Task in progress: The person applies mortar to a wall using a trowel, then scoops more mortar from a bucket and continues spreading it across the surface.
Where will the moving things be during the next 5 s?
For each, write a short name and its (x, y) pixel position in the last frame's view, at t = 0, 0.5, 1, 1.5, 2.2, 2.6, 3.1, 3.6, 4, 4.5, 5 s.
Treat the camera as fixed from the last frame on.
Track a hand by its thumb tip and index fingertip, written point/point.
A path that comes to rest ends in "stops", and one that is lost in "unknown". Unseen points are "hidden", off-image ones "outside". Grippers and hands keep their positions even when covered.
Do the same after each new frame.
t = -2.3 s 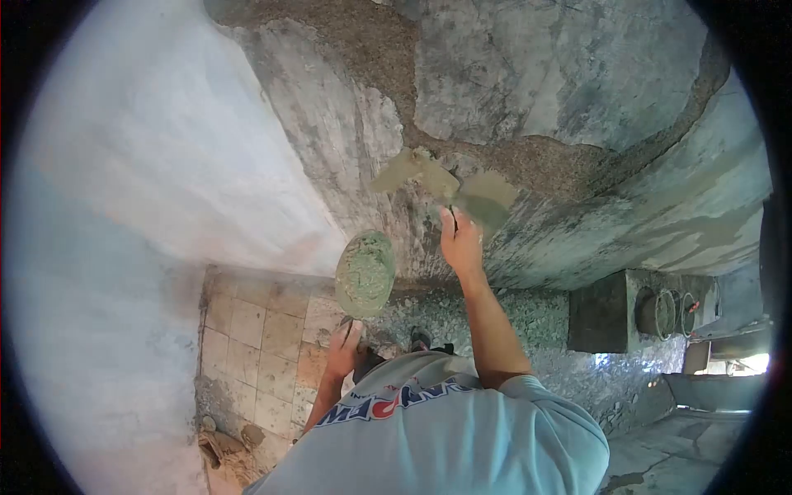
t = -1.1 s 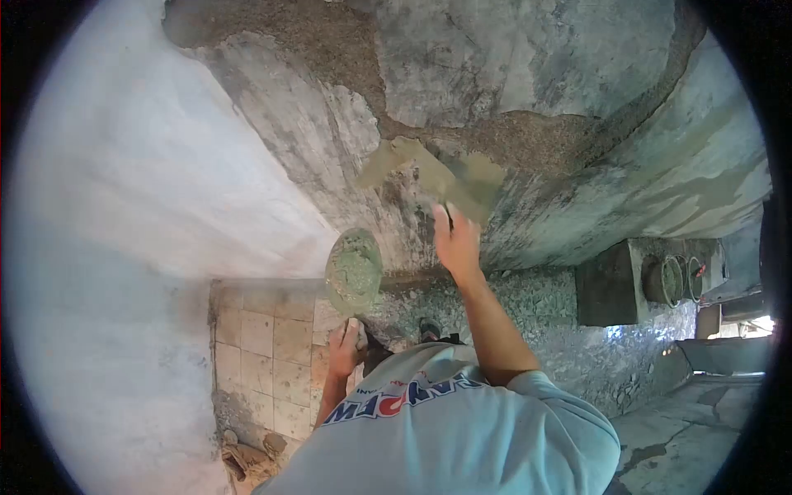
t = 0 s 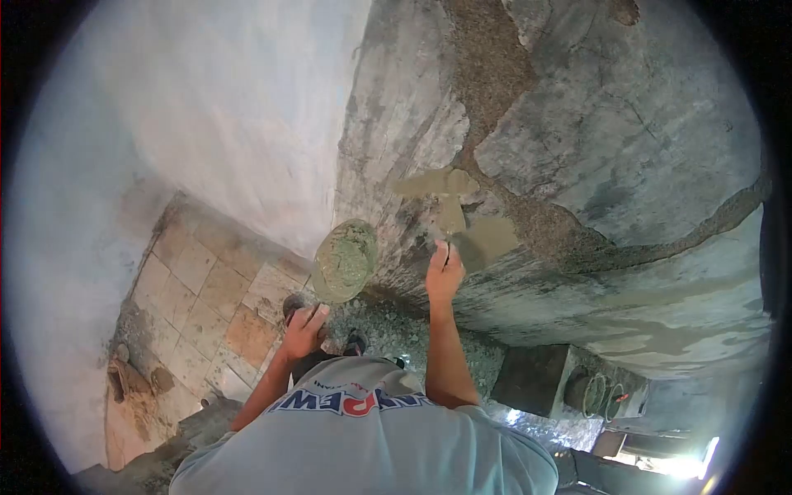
small pointed trowel: (452, 217) (451, 191) (453, 229) (436, 213) (442, 199) (443, 249) (445, 269) (414, 259) (396, 259) (406, 219) (369, 230)
large oval mortar trowel: (345, 261) (342, 260) (340, 260) (345, 261) (350, 263) (350, 269) (371, 273) (358, 254) (340, 247) (337, 218) (333, 218)
left hand: (326, 324)/(326, 314) (323, 317)/(319, 321) (321, 315)/(321, 316) (326, 324)/(324, 319) (328, 313)/(326, 326) (326, 323)/(325, 324) (339, 317)/(336, 333) (321, 289)/(319, 303) (301, 276)/(297, 292) (297, 250)/(293, 268) (298, 253)/(294, 270)
right hand: (444, 245)/(440, 244) (445, 222)/(441, 220) (448, 255)/(450, 249) (426, 241)/(435, 234) (432, 228)/(441, 221) (433, 280)/(433, 273) (455, 292)/(462, 288) (426, 282)/(430, 279) (404, 287)/(407, 277) (419, 247)/(424, 240) (381, 254)/(386, 250)

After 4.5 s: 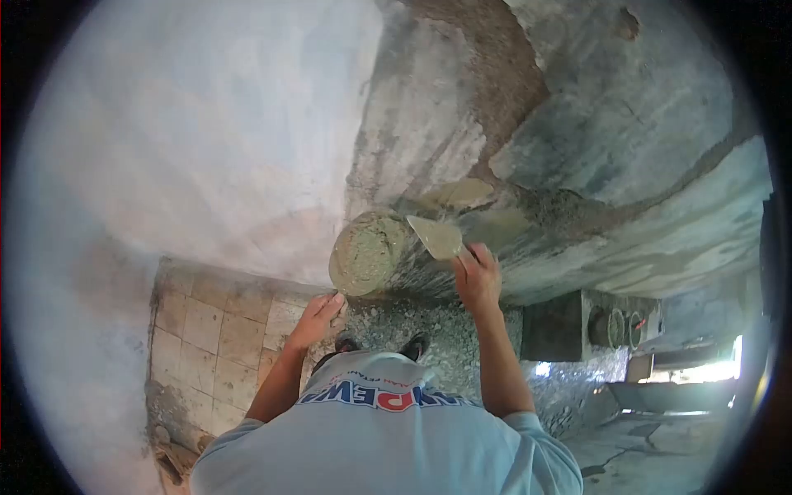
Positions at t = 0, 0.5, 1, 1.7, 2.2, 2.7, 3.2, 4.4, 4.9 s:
small pointed trowel: (438, 238) (406, 257) (455, 241) (465, 194) (458, 205) (441, 202) (460, 191) (447, 208) (431, 198)
large oval mortar trowel: (368, 252) (365, 254) (355, 266) (307, 282) (311, 277) (315, 275) (323, 274) (318, 266) (321, 275)
left hand: (340, 295)/(340, 313) (343, 299)/(342, 315) (332, 309)/(329, 325) (297, 327)/(299, 348) (300, 324)/(301, 343) (305, 323)/(306, 345) (310, 321)/(311, 341) (307, 316)/(309, 332) (311, 325)/(312, 345)
right hand: (457, 260)/(460, 253) (424, 276)/(427, 271) (446, 272)/(452, 278) (451, 216)/(450, 218) (453, 232)/(447, 235) (446, 224)/(441, 229) (456, 215)/(449, 223) (448, 231)/(444, 236) (435, 224)/(434, 226)

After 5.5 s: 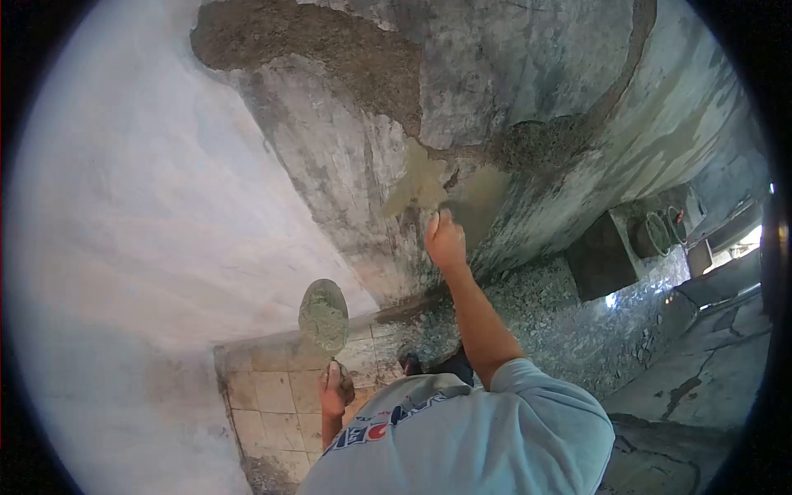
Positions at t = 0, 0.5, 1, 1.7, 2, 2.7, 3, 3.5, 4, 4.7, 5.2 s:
small pointed trowel: (429, 191) (419, 168) (403, 214) (420, 236) (424, 280) (450, 276) (427, 257) (416, 261) (425, 265) (456, 198) (463, 168)
large oval mortar trowel: (323, 318) (332, 320) (322, 322) (336, 319) (353, 307) (363, 286) (377, 286) (390, 289) (387, 286) (402, 267) (405, 268)
left hand: (332, 364)/(341, 381) (337, 365)/(345, 380) (332, 367)/(341, 382) (343, 366)/(349, 380) (352, 354)/(359, 365) (358, 334)/(366, 346) (367, 336)/(374, 342) (373, 337)/(374, 343) (371, 330)/(374, 344) (404, 309)/(413, 325) (409, 312)/(416, 328)
right hand: (434, 219)/(441, 217) (423, 197)/(428, 204) (411, 237)/(413, 242) (422, 258)/(430, 257) (433, 308)/(432, 304) (459, 297)/(459, 289) (456, 266)/(451, 257) (441, 273)/(437, 265) (448, 280)/(447, 271) (477, 220)/(477, 208) (488, 186)/(487, 189)

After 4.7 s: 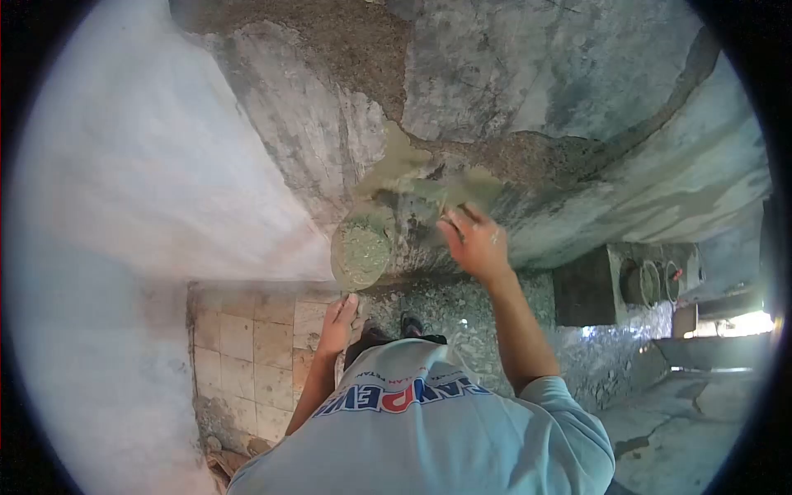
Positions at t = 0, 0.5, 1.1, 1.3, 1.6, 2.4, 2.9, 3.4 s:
small pointed trowel: (429, 196) (447, 165) (480, 215) (479, 228) (474, 237) (436, 175) (428, 169) (438, 198)
large oval mortar trowel: (361, 251) (366, 252) (407, 232) (410, 232) (392, 238) (315, 277) (314, 275) (326, 270)
left hand: (352, 294)/(358, 312) (359, 298)/(362, 316) (392, 274)/(394, 291) (397, 274)/(400, 290) (381, 287)/(384, 301) (331, 324)/(342, 338) (325, 323)/(340, 335) (335, 318)/(350, 328)
right hand: (446, 224)/(450, 211) (469, 192)/(470, 193) (488, 246)/(485, 259) (486, 260)/(483, 274) (484, 267)/(482, 278) (440, 211)/(445, 202) (434, 210)/(441, 200) (437, 234)/(441, 225)

